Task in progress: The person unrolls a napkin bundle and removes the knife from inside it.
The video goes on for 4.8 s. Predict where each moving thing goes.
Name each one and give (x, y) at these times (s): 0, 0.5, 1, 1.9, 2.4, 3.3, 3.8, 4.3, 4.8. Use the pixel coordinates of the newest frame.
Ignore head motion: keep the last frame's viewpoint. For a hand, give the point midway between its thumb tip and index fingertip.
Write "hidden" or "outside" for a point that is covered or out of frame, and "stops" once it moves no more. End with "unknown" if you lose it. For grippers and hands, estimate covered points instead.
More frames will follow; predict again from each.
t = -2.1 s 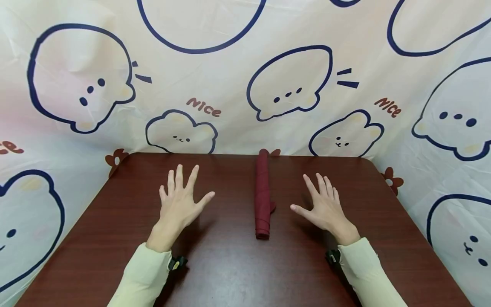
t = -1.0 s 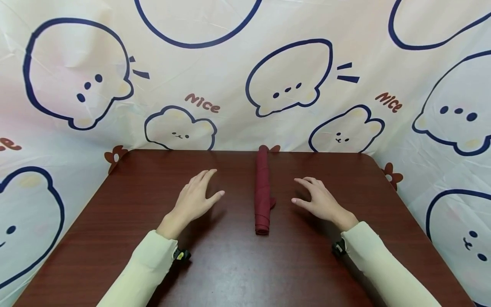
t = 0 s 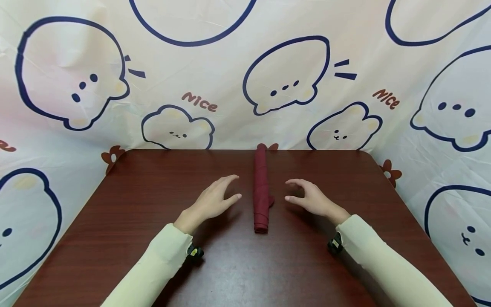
right hand: (281, 190) (279, 189) (276, 189) (266, 197) (264, 200) stops

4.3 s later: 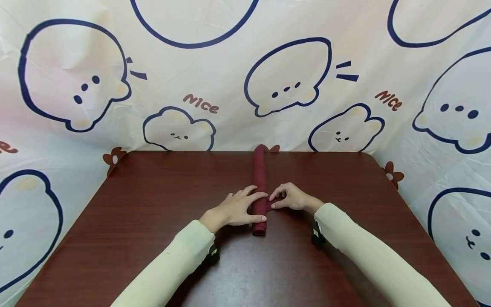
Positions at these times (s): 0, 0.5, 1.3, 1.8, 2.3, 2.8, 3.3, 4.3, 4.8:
dark red cloth napkin: (260, 190) (257, 191) (254, 192) (251, 193) (247, 194) (247, 194) (247, 195) (244, 197) (241, 198)
left hand: (261, 206) (256, 206) (251, 207) (245, 207) (238, 208) (241, 203) (253, 197) (243, 201) (236, 200)

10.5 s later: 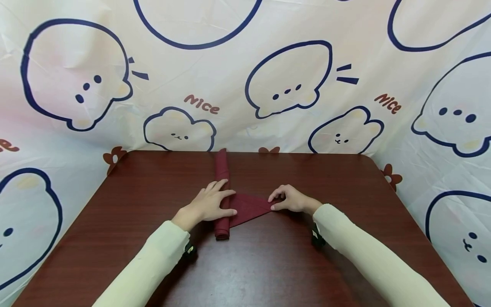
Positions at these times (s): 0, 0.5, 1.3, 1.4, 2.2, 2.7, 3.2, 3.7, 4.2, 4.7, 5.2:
dark red cloth napkin: (232, 202) (230, 202) (224, 202) (223, 203) (223, 203) (222, 203) (223, 204) (222, 203) (220, 204) stops
left hand: (231, 202) (226, 201) (208, 201) (206, 201) (203, 201) (208, 196) (217, 199) (214, 204) (209, 204) (204, 204) (199, 204)

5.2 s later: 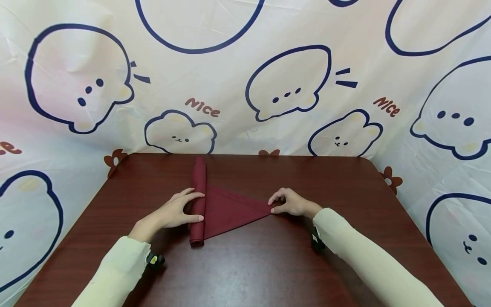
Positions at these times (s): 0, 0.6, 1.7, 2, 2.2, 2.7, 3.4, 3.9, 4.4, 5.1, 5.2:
dark red cloth napkin: (217, 208) (213, 208) (213, 209) (213, 209) (213, 209) (212, 208) (209, 208) (207, 208) (205, 208) stops
left hand: (199, 206) (190, 207) (193, 200) (201, 202) (202, 205) (197, 208) (189, 208) (184, 208) (177, 208) (169, 210) (169, 210)

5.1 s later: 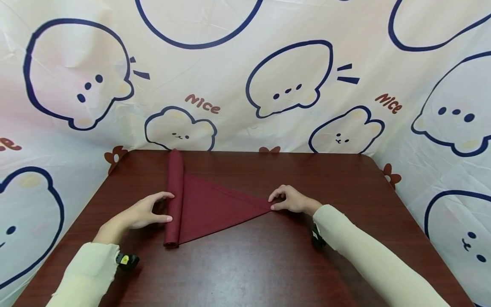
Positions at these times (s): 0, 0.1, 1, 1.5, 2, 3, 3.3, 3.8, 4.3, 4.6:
dark red cloth napkin: (203, 206) (202, 205) (203, 205) (211, 207) (228, 207) (264, 203) (270, 202) stops
left hand: (170, 207) (169, 207) (169, 206) (178, 206) (195, 205) (231, 199) (236, 197) stops
right hand: (265, 206) (265, 205) (265, 206) (274, 209) (291, 212) (326, 216) stops

